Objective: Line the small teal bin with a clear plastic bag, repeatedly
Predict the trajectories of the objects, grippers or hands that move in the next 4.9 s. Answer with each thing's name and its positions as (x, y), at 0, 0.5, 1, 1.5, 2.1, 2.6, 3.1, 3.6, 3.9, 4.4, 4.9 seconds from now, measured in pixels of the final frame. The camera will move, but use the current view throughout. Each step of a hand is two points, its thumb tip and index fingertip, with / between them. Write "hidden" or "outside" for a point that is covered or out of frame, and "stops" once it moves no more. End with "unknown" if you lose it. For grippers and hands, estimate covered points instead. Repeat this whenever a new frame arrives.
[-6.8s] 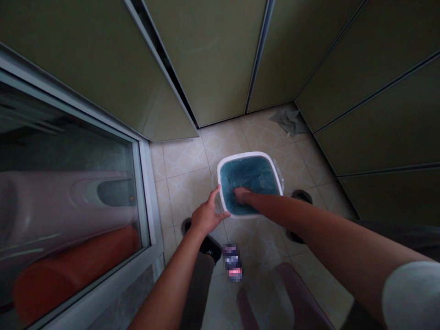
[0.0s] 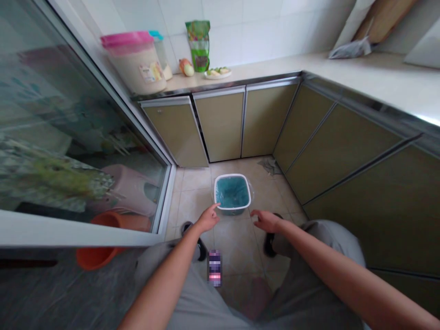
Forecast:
white hinged rim of the teal bin: (232, 192) (232, 192) (232, 192) (232, 192) (233, 191) (233, 191) (230, 183) (227, 165) (228, 160) stops
left hand: (222, 217)/(222, 204) (196, 158)/(144, 106) (206, 154)/(192, 128) (208, 216)/(208, 214) (220, 225)/(221, 224) (221, 225)/(223, 215) (219, 222)/(223, 207) (216, 226)/(222, 209) (216, 225)/(222, 209) (219, 214)/(222, 205) (219, 201)/(220, 199)
right hand: (256, 222)/(251, 216) (277, 161)/(308, 103) (259, 160)/(270, 130) (252, 203)/(254, 203) (240, 208)/(237, 207) (240, 207)/(237, 207) (240, 192)/(238, 192) (234, 156)/(233, 155) (236, 157)/(232, 146) (236, 158)/(232, 148) (238, 160)/(234, 149)

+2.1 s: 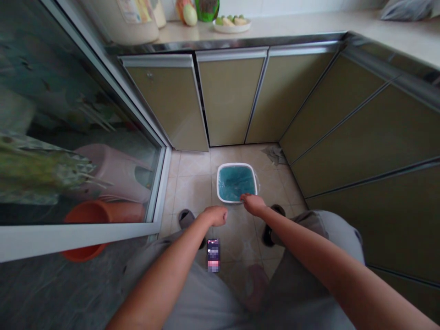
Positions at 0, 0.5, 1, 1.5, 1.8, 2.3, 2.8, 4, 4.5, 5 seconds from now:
clear plastic bag: (236, 182) (236, 182) (236, 182) (236, 182) (236, 182) (236, 182) (237, 183) (236, 183) (236, 185) (245, 185)
white hinged rim of the teal bin: (236, 182) (237, 182) (236, 176) (234, 154) (235, 147) stops
left hand: (224, 222)/(225, 221) (226, 222)/(227, 210) (222, 219)/(226, 200) (219, 223)/(225, 202) (219, 221)/(225, 202) (223, 209)/(225, 198) (222, 194)/(223, 192) (214, 182)/(212, 185) (209, 179)/(206, 183) (189, 187)/(188, 175)
right hand: (246, 203)/(241, 201) (246, 202)/(242, 202) (249, 187)/(246, 187) (245, 145)/(243, 142) (246, 145)/(242, 131) (247, 147)/(242, 133) (250, 149)/(246, 135) (261, 182)/(263, 186) (266, 182)/(268, 187) (326, 189)/(320, 193)

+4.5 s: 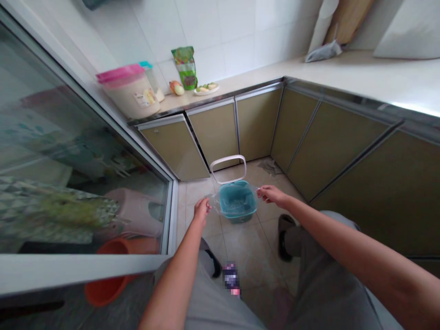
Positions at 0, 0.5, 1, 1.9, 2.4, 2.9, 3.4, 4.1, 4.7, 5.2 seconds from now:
clear plastic bag: (234, 200) (234, 198) (251, 227) (254, 251) (250, 248) (244, 239) (245, 233) (244, 229) (245, 234) (244, 235)
white hinged rim of the teal bin: (228, 170) (228, 170) (228, 170) (228, 170) (228, 170) (228, 170) (228, 170) (228, 169) (231, 186) (236, 197)
left hand: (209, 198)/(208, 202) (189, 199)/(188, 193) (185, 254)/(183, 223) (213, 227)/(210, 211) (220, 222)/(217, 213) (218, 217)/(216, 215) (216, 213)/(212, 203) (215, 207)/(212, 204) (217, 213)/(214, 206) (214, 214)/(213, 205)
right hand: (255, 191)/(259, 195) (278, 183)/(282, 187) (350, 245)/(354, 249) (297, 223)/(311, 226) (276, 219)/(284, 218) (266, 206)/(270, 210) (272, 201)/(275, 199) (242, 156)/(242, 154) (246, 188)/(246, 186) (253, 212)/(252, 210)

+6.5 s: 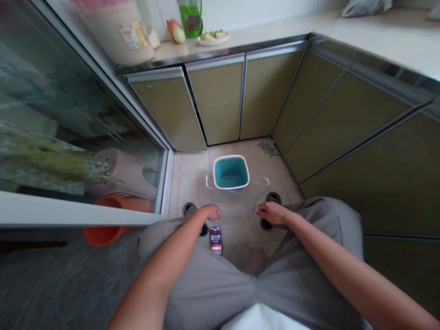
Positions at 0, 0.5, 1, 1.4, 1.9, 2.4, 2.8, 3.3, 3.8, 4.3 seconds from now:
clear plastic bag: (237, 210) (237, 210) (237, 210) (237, 210) (237, 210) (233, 206) stops
white hinged rim of the teal bin: (231, 172) (231, 172) (231, 172) (231, 172) (231, 172) (231, 172) (229, 169) (222, 150) (223, 140) (225, 142)
left hand: (221, 218)/(218, 216) (201, 164)/(200, 181) (191, 118)/(202, 140) (197, 126)/(201, 141) (209, 173)/(204, 172) (209, 181)/(207, 174) (208, 177)/(208, 173) (210, 179)/(208, 175) (209, 180)/(207, 176) (208, 181)/(204, 175)
right hand: (258, 214)/(263, 220) (287, 146)/(285, 173) (273, 106)/(264, 132) (258, 128)/(258, 146) (240, 181)/(239, 182) (242, 189)/(238, 186) (243, 182)/(238, 181) (237, 146)/(236, 144) (235, 136)/(234, 128) (244, 146)/(244, 137)

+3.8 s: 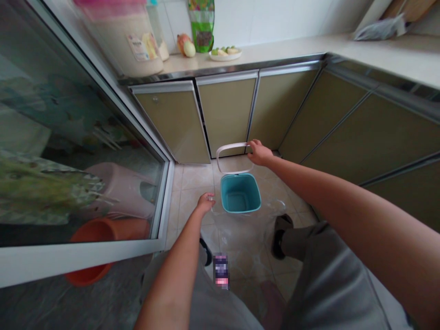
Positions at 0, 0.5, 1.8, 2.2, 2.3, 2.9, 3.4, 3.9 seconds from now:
clear plastic bag: (245, 233) (245, 235) hidden outside outside (346, 324) (307, 252) (275, 201)
left hand: (217, 202)/(215, 196) (216, 203)/(211, 195) (197, 18)/(214, 23) unknown
right hand: (248, 154)/(247, 145) (259, 167)/(259, 156) (352, 108)/(372, 106) unknown

